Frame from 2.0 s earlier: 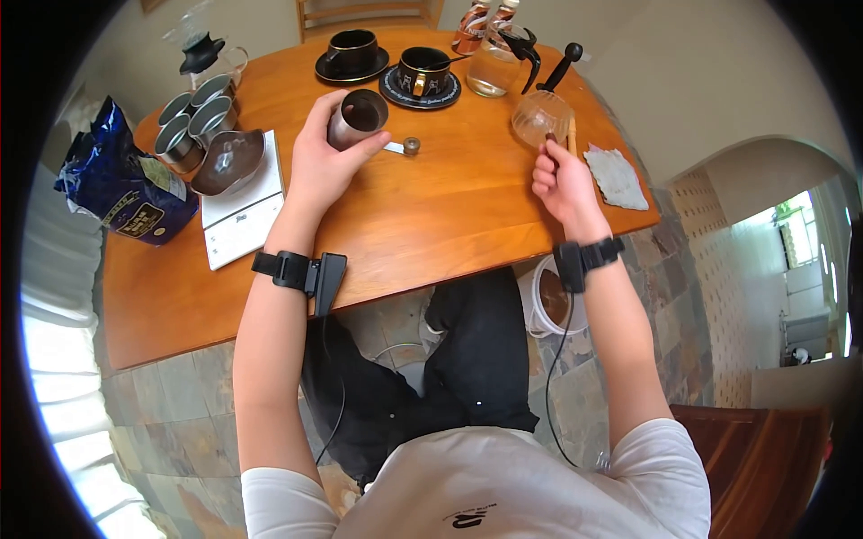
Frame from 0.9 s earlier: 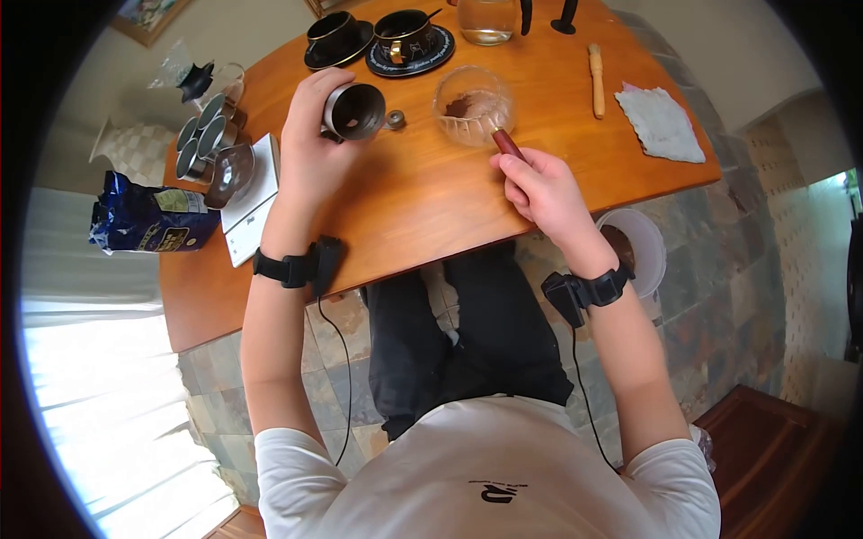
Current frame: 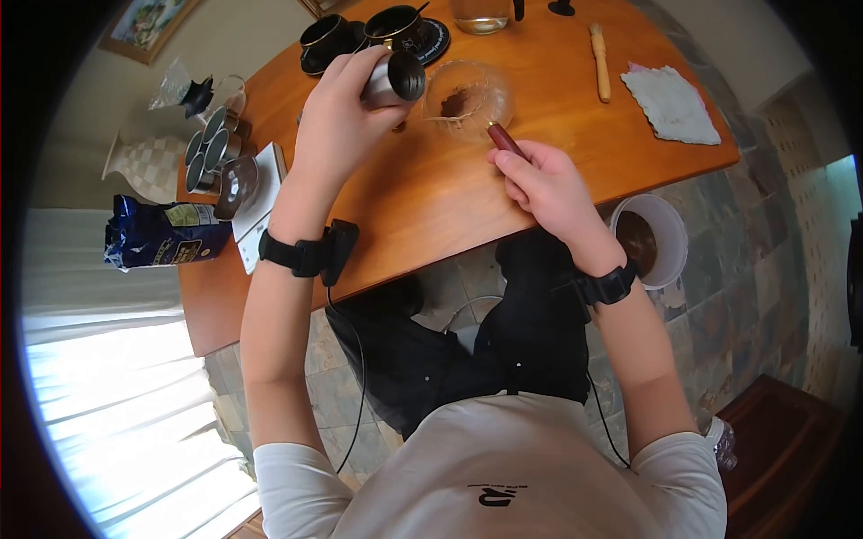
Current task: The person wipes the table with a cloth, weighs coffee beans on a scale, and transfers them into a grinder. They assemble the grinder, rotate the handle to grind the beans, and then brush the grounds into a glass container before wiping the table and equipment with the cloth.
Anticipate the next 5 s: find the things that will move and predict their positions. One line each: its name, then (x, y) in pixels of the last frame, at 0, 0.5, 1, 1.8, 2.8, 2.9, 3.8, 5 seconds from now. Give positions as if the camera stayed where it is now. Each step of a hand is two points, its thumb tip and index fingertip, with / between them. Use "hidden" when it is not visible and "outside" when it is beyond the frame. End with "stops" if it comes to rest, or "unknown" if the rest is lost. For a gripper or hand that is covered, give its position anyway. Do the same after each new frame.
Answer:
steel grinder catch cup: (394, 78) (453, 84) (460, 86) (455, 79) (458, 81) (456, 86) (317, 107) (265, 143)
ribbed glass cup with wooden handle: (468, 101) (479, 105) (479, 105) (481, 103) (486, 103) (484, 103) (546, 49) (530, 52)
left hand: (405, 100)/(390, 53) (417, 79)/(451, 51) (429, 81)/(458, 58) (417, 78)/(456, 51) (414, 74)/(456, 46) (414, 77)/(457, 50) (350, 123)/(326, 91) (285, 138)/(270, 134)
right hand: (500, 152)/(508, 178) (501, 153)/(497, 170) (502, 150)/(512, 178) (502, 151)/(511, 177) (509, 146)/(515, 173) (507, 146)/(510, 169) (571, 81)/(572, 106) (295, 125)/(329, 119)

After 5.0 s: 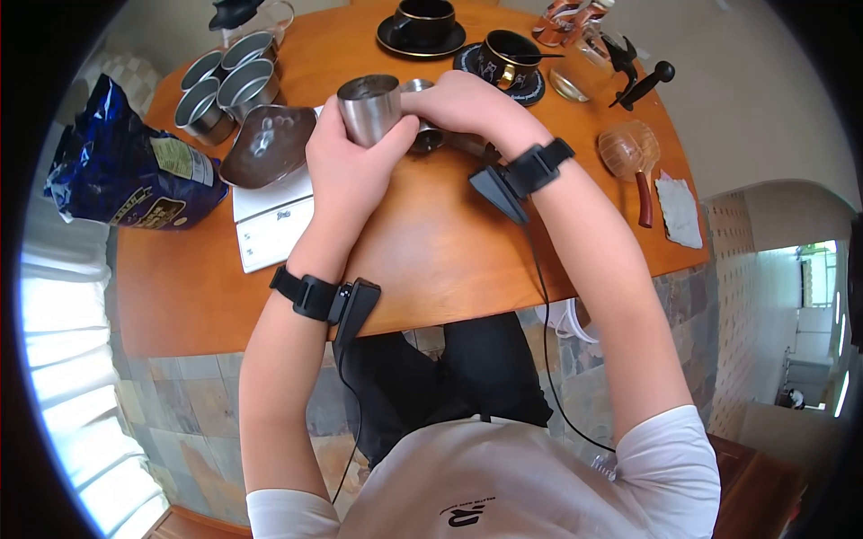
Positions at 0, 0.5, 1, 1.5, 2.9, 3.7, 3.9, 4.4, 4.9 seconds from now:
steel grinder catch cup: (369, 109) (420, 147) (417, 147) (413, 145) (435, 155) (441, 175) (430, 157) (446, 182) (430, 173)
steel grinder body with brown band: (419, 102) (468, 92) (459, 99) (455, 103) (475, 123) (473, 145) (475, 119) (480, 139) (476, 125)
left hand: (412, 120)/(374, 100) (440, 168)/(420, 130) (437, 173)/(413, 134) (434, 170)/(407, 132) (445, 188)/(430, 154) (457, 214)/(446, 177) (455, 193)/(437, 159) (471, 215)/(465, 174) (475, 194)/(446, 150)
right hand: (403, 105)/(429, 117) (473, 89)/(471, 77) (457, 110)/(461, 86) (448, 124)/(458, 85) (471, 101)/(476, 71) (471, 131)/(467, 100) (472, 106)/(472, 84) (469, 133)/(461, 101) (450, 134)/(459, 93)

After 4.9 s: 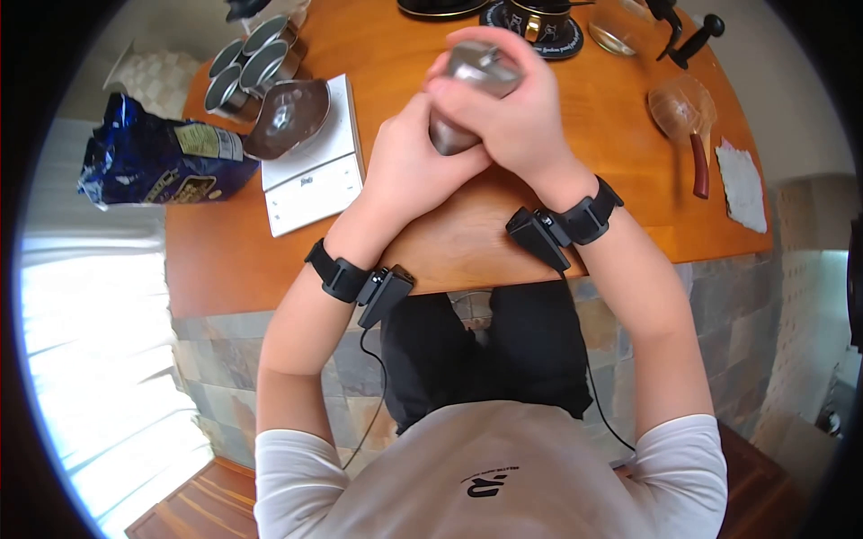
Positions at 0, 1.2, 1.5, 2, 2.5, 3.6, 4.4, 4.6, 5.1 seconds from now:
steel grinder catch cup: (452, 132) (387, 99) (375, 100) (382, 104) stops
steel grinder body with brown band: (477, 74) (366, 62) (358, 61) stops
metal grinder crank handle: hidden (441, 86) (433, 92) (419, 101) stops
ribbed glass cup with wooden handle: (682, 108) (682, 108) (682, 108) (682, 108) (682, 108) (681, 110) (680, 115) (683, 116) (700, 116)
black and gold cup with spoon: (537, 16) (537, 16) (537, 16) (537, 16) (537, 16) (546, 3) (617, 131) (615, 131) (606, 128)
left hand: (491, 150)/(460, 106) (393, 82)/(342, 33) (390, 81)/(327, 32) (382, 79)/(332, 35) (431, 98)/(407, 42) (528, 9)/(533, 28) (575, 128)/(562, 151) stops
right hand: (441, 85)/(449, 43) (455, 107)/(461, 91) (431, 128)/(433, 101) (425, 141)/(426, 118) (688, 98)/(685, 86) (706, 167)/(694, 152) (712, 178)/(693, 155) (709, 167)/(688, 159) (718, 178)/(700, 169)

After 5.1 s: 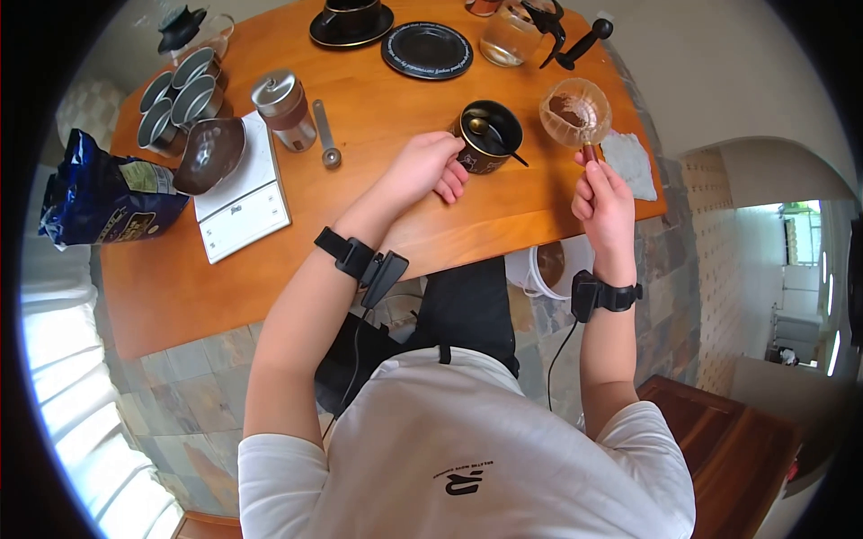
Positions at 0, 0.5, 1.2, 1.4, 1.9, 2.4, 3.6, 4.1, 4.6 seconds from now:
ribbed glass cup with wooden handle: (576, 113) (572, 103) (559, 104) (561, 102) (556, 105) (547, 104) (555, 105) (546, 106) (553, 104)
left hand: (458, 139)/(449, 159) (460, 139)/(463, 158) stops
right hand: (591, 163)/(575, 158) (572, 169)/(566, 159) (570, 168)/(574, 155) (564, 171)/(570, 157) (561, 176)/(568, 159) (557, 173)/(564, 154) stops

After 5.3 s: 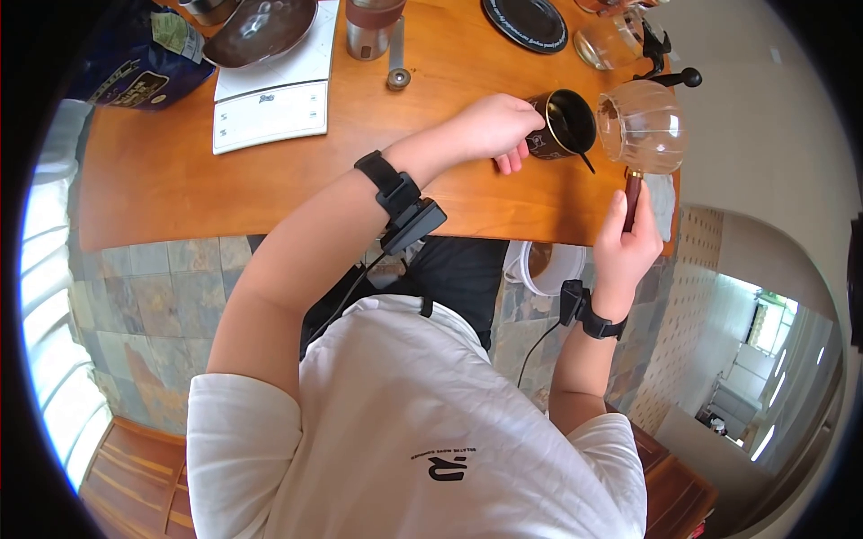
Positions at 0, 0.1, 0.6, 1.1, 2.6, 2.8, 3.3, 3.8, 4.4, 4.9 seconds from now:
ribbed glass cup with wooden handle: (642, 127) (640, 124) (633, 120) (643, 119) (640, 121) (642, 122) (637, 121) (631, 123) (613, 121) (610, 118)
black and gold cup with spoon: (561, 124) (561, 124) (560, 125) (562, 124) (558, 124) (557, 124) (556, 122) (557, 123) (570, 94) (548, 84)
left hand: (541, 119)/(531, 139) (541, 120)/(532, 140) (542, 120)/(532, 139) (538, 121)/(534, 139) (541, 118)/(531, 136) (539, 118)/(530, 136) (537, 118)/(527, 135) (535, 118)/(532, 133) (532, 96)/(532, 115) (517, 86)/(517, 105)
right hand: (622, 193)/(634, 179) (621, 192)/(633, 178) (617, 188)/(629, 171) (622, 186)/(634, 170) (617, 187)/(630, 170) (619, 188)/(632, 171) (616, 188)/(630, 172) (623, 187)/(622, 173) (636, 162)/(617, 160) (684, 128)/(692, 126)

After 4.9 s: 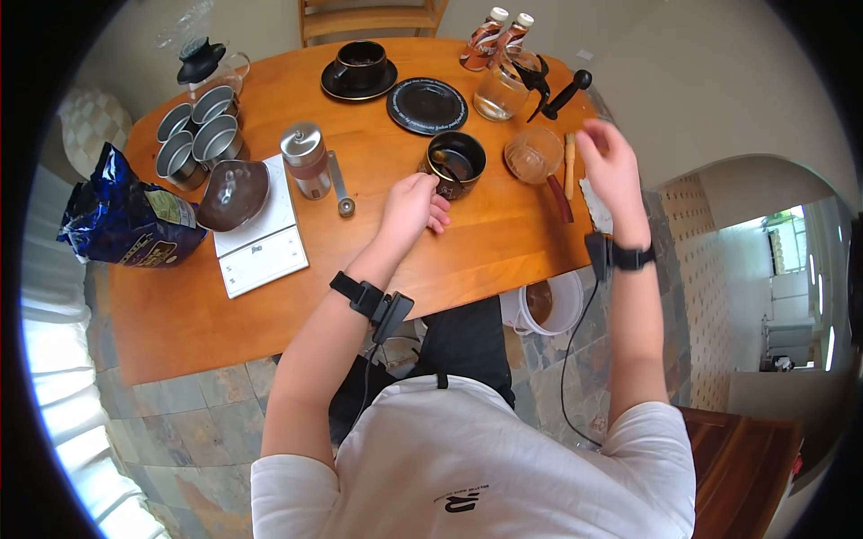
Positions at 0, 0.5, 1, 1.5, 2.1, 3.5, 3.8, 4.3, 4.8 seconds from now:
glass water carafe with black handle: (506, 88) (507, 85) (520, 79) (562, 176) (531, 210) (546, 196) (544, 196) (544, 161) (546, 75)
right hand: (576, 137)/(587, 128) (532, 81)/(533, 99) (562, 62)/(563, 79) (619, 162)/(621, 187) (555, 191)/(570, 213) (558, 161)/(573, 184) (554, 160)/(577, 185) (602, 150)/(598, 172) (592, 61)/(594, 79)

